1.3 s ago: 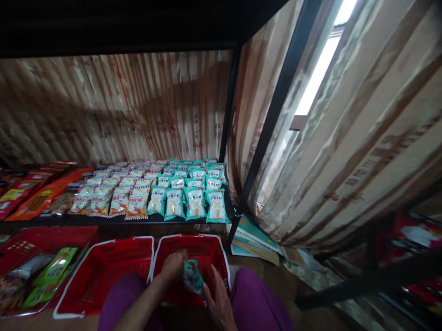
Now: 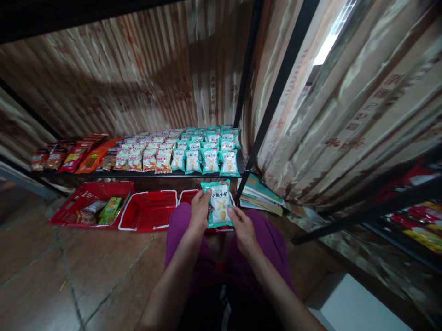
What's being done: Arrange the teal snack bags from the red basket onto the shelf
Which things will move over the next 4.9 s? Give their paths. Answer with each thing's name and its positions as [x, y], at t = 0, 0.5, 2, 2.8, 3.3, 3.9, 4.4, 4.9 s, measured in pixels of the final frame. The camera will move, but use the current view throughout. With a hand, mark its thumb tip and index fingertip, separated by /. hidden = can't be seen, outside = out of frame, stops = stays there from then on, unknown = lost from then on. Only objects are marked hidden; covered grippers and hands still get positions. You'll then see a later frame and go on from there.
teal snack bag: [219, 204] [217, 205] [225, 206] [214, 199] [212, 195] [218, 198] [215, 204] [225, 216]
left hand: [211, 188]/[212, 192] [207, 187]/[209, 195] [218, 214]/[217, 209] [208, 209]/[208, 207] [217, 210]/[212, 197] [211, 210]/[215, 208] [215, 215]/[214, 211] [221, 228]/[222, 214]
right hand: [228, 209]/[226, 206] [228, 211]/[226, 209] [239, 199]/[233, 200] [219, 214]/[221, 201] [219, 218]/[214, 202] [215, 218]/[207, 216] [222, 210]/[217, 206] [226, 193]/[224, 195]

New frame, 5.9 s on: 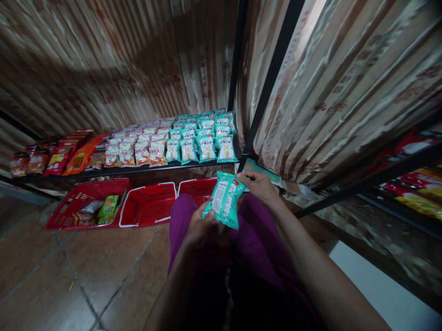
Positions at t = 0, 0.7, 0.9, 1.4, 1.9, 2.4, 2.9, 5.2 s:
teal snack bag: [225, 200] [211, 192] [210, 191] [209, 200] [212, 204] [209, 200] [219, 188] hidden
left hand: [217, 211]/[218, 202] [209, 204]/[209, 198] [209, 204]/[208, 197] [206, 201]/[206, 199] [206, 197]/[203, 196] [207, 197]/[202, 198] [210, 195]/[206, 191] unknown
right hand: [236, 176]/[236, 180] [222, 200]/[219, 200] [220, 202]/[217, 198] [224, 204]/[219, 201] [230, 204]/[225, 195] [219, 222]/[213, 198] [227, 197]/[226, 184] [231, 119]/[234, 122]

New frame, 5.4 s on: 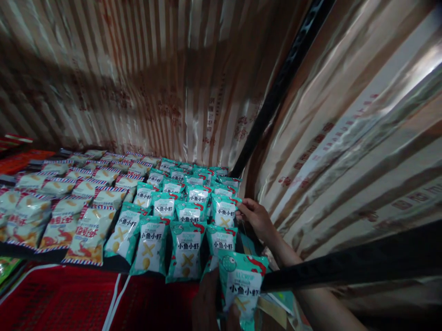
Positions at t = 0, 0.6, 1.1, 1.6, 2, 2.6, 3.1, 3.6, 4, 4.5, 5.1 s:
teal snack bag: hidden [243, 286] [244, 285] [242, 281] [243, 278] [242, 270] [239, 273] [235, 279] [246, 300] [220, 281] [232, 287]
teal snack bag: [222, 245] [222, 245] [222, 242] [223, 239] [224, 234] stops
right hand: [236, 203]/[239, 205] [239, 212]/[239, 210] [232, 228]/[234, 231] [234, 224]/[236, 227] [238, 210]/[239, 212] [235, 205]/[235, 208] [256, 226]/[250, 225] [266, 248]/[260, 247] [266, 247]/[261, 245] [296, 310]/[290, 302] [254, 216]/[250, 212]

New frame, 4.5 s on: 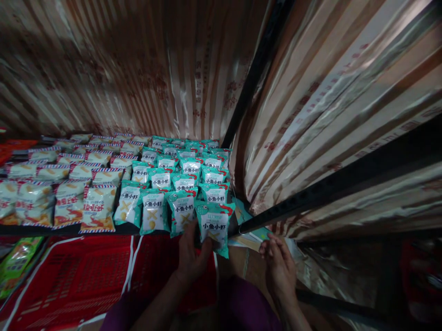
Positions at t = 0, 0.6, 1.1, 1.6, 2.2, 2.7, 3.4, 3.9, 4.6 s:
teal snack bag: [214, 228] [223, 231] [226, 226] [227, 226] [228, 224] stops
left hand: [206, 238]/[201, 219] [214, 239]/[209, 219] [217, 234]/[210, 215] stops
right hand: [271, 239]/[268, 235] [241, 178]/[239, 176] [224, 165]/[223, 167] [223, 163]/[225, 167] [221, 161]/[224, 165] [234, 163]/[228, 166] [224, 167]/[222, 162] [224, 167]/[227, 156] [219, 158]/[221, 161]

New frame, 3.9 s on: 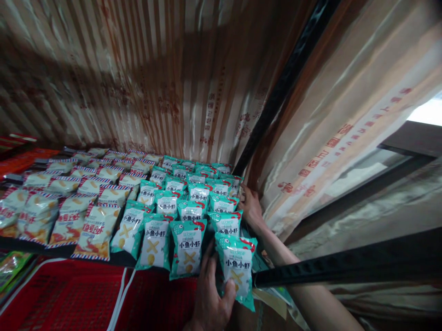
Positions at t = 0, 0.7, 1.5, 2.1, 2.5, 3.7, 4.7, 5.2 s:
right hand: [235, 197]/[239, 184] [231, 187]/[232, 190] [236, 188]/[235, 190] [236, 185]/[236, 189] [236, 188]/[237, 192] [253, 200]/[242, 200] [249, 199]/[239, 197] [260, 205]/[250, 201]

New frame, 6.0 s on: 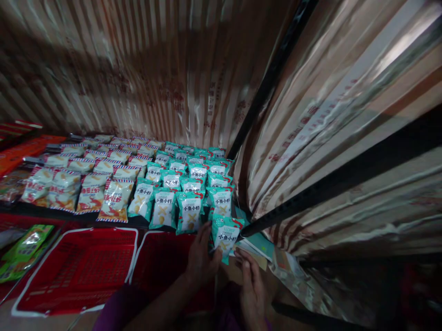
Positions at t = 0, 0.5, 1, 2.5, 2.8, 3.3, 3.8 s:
teal snack bag: [227, 237] [204, 261] [200, 264] [229, 313] outside outside outside
left hand: [215, 247]/[213, 226] [198, 271]/[194, 249] [193, 277]/[189, 253] outside/[207, 282] outside/[206, 316] outside/[203, 322] outside/[196, 312]
right hand: [246, 260]/[240, 252] [234, 239]/[224, 227] [231, 229]/[223, 217] outside/[235, 296] outside/[229, 313] outside/[239, 324] outside

